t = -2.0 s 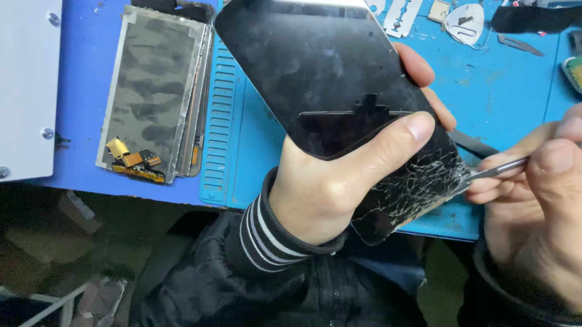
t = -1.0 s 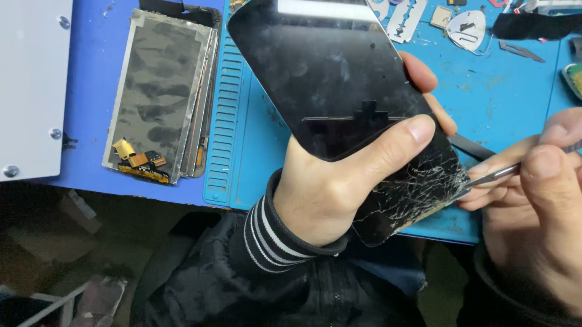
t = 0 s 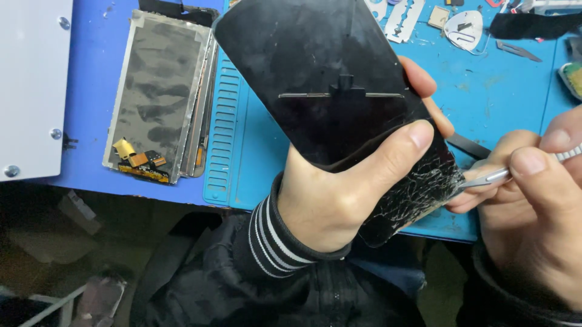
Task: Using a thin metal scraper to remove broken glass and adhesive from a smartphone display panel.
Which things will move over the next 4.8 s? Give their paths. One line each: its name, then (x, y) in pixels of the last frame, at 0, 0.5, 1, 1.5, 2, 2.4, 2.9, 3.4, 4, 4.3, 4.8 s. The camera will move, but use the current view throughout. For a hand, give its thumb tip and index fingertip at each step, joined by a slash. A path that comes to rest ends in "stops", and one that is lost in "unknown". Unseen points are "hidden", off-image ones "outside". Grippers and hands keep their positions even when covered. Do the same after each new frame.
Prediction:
cracked black smartphone display panel: (338, 107) (342, 111) (342, 110) (336, 101) (343, 110) (342, 112) (354, 79) (354, 65) (348, 73) (344, 82) (347, 115)
thin metal scalpel scraper: (542, 163) (539, 166) (563, 203) outside (479, 217) (523, 213) outside outside outside outside outside
left hand: (419, 135)/(420, 81) (419, 135)/(421, 86) (420, 132)/(415, 78) (391, 104)/(397, 63) (389, 103)/(400, 57) (389, 102)/(400, 56) (410, 75)/(416, 27) (416, 66)/(428, 20) (403, 67)/(418, 17) (397, 75)/(413, 26) (388, 102)/(403, 62)
right hand: (535, 156)/(547, 134) (531, 160)/(543, 138) outside/(557, 194) (499, 155)/(539, 153) (444, 186)/(455, 167) (465, 174)/(470, 158) outside outside (556, 85)/(550, 92) outside outside

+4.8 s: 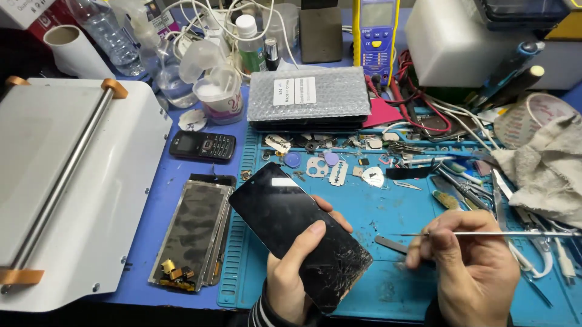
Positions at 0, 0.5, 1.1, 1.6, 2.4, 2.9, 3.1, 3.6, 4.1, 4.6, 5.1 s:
cracked black smartphone display panel: (300, 236) (301, 232) (293, 223) (290, 223) (289, 220) (285, 217) (287, 217) (292, 221) (306, 223) stops
thin metal scalpel scraper: (486, 234) (477, 249) (451, 244) (457, 262) (447, 255) (445, 252) (445, 253) (427, 255) (414, 247) (415, 245) (409, 244)
left hand: (318, 228)/(327, 206) (322, 228)/(330, 204) (317, 226)/(324, 199) (319, 227)/(323, 200) (329, 228)/(323, 200) (336, 232)/(328, 200) (337, 234)/(330, 201) (329, 230)/(327, 206) (311, 219)/(333, 208) (304, 216)/(331, 207) (306, 217)/(332, 208)
right hand: (439, 230)/(442, 227) (448, 236)/(431, 219) (467, 241)/(451, 232) (465, 254)/(436, 258) (460, 270)/(448, 251) (456, 244)/(444, 251) (454, 245)/(440, 242) (435, 244)/(426, 239) (408, 248)/(407, 232) (407, 247)/(405, 237) (398, 249)/(398, 239)

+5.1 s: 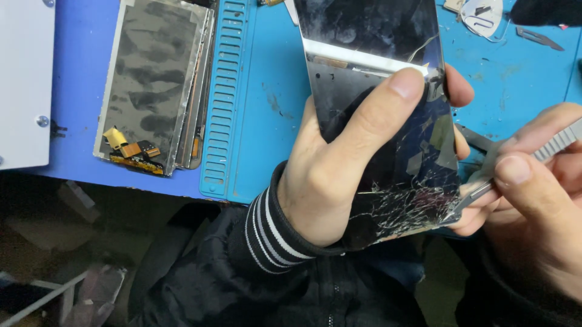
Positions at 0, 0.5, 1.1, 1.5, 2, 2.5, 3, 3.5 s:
cracked black smartphone display panel: (387, 102) (385, 99) (383, 101) (381, 98) (369, 100) (366, 123) (373, 130) (378, 132)
thin metal scalpel scraper: (538, 157) (536, 155) (549, 155) outside (521, 230) outside outside outside
left hand: (403, 90)/(449, 77) (406, 94)/(446, 78) (416, 94)/(460, 81) (410, 77)/(469, 77) (392, 80)/(454, 66) (386, 96)/(442, 82) (392, 108)/(443, 87) (405, 111)/(451, 88)
right hand: (514, 163)/(512, 147) (513, 160)/(509, 146) (531, 159)/(526, 145) outside/(554, 158) (493, 180)/(496, 171) (530, 237)/(526, 212) outside outside

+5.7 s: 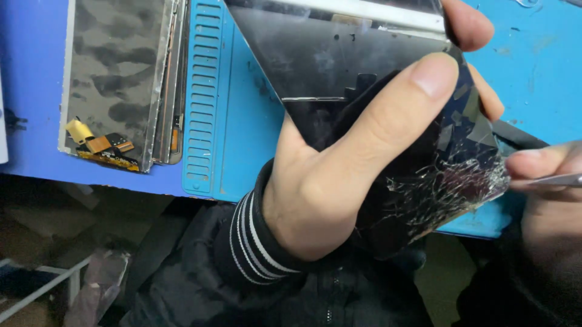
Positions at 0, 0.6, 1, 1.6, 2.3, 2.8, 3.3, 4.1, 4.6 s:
cracked black smartphone display panel: (373, 91) (355, 77) (352, 66) (349, 86) (342, 81) (317, 60) (324, 80) (344, 90) (366, 90)
thin metal scalpel scraper: (566, 181) (557, 178) (566, 172) (566, 161) (581, 140) outside outside outside outside
left hand: (396, 99)/(444, 72) (407, 103)/(438, 66) (409, 118)/(433, 72) (437, 100)/(450, 43) (417, 86)/(434, 20) (351, 42)/outside (348, 54)/outside (380, 70)/(417, 20) (430, 84)/(446, 32)
right hand: (524, 167)/outside (522, 182)/(507, 175) (549, 167)/(543, 167) outside/(549, 144) outside/(573, 131) (518, 111)/(559, 105) (501, 128)/(531, 105) outside outside

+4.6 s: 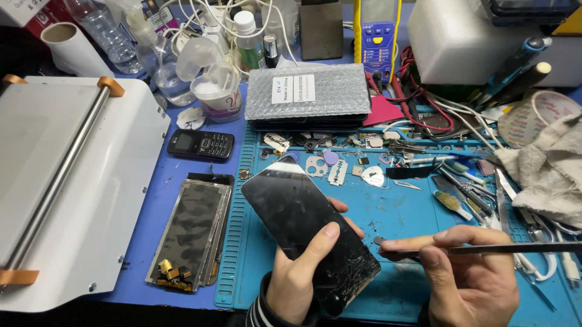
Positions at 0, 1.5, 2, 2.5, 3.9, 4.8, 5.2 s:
cracked black smartphone display panel: (310, 233) (295, 225) (300, 225) (292, 225) (299, 227) (290, 224) (291, 224)
thin metal scalpel scraper: (496, 250) (472, 266) (516, 275) (474, 266) (432, 272) (432, 253) (428, 255)
left hand: (333, 229)/(341, 206) (323, 233)/(338, 225) (322, 235)/(327, 209) (326, 236)/(329, 211) (325, 236)/(329, 211) (325, 232)/(324, 208) (324, 233)/(324, 208)
right hand: (427, 248)/(450, 238) (479, 254)/(448, 266) (505, 274)/(473, 291) (481, 253)/(450, 264) (436, 256)/(425, 264) (429, 249)/(427, 233) (426, 252)/(424, 234)

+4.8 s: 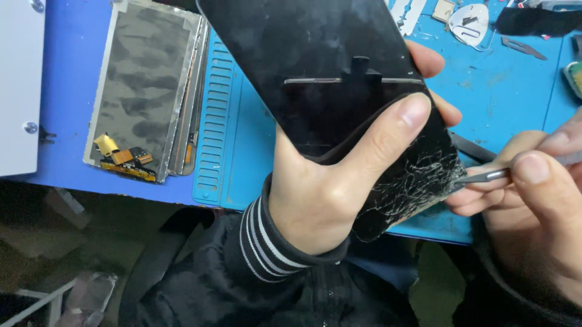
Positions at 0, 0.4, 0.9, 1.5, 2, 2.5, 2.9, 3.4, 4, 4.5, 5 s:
cracked black smartphone display panel: (336, 91) (336, 92) (337, 95) (342, 105) (341, 106) (333, 104) (336, 98) (339, 101) (336, 104) (337, 102) (335, 99)
thin metal scalpel scraper: (546, 164) (543, 169) (554, 165) (555, 172) (540, 178) (548, 173) (548, 173) (539, 173) (552, 171) (557, 172) (548, 170)
left hand: (416, 113)/(419, 62) (412, 115)/(418, 63) (413, 106)/(419, 59) (405, 109)/(413, 61) (394, 106)/(413, 58) (409, 114)/(414, 62) (415, 121)/(422, 66) (412, 120)/(416, 70) (404, 109)/(407, 64) (412, 112)/(417, 65) (410, 117)/(418, 69)
right hand: (543, 159)/(549, 134) (540, 163)/(552, 135) (546, 162)/(562, 140) (558, 164)/(553, 134) (571, 163)/(549, 158) (557, 159)/(548, 144) (532, 166)/(549, 139) (521, 169)/(534, 142) (566, 158)/(557, 142) (554, 165)/(562, 140) (535, 163)/(527, 143)

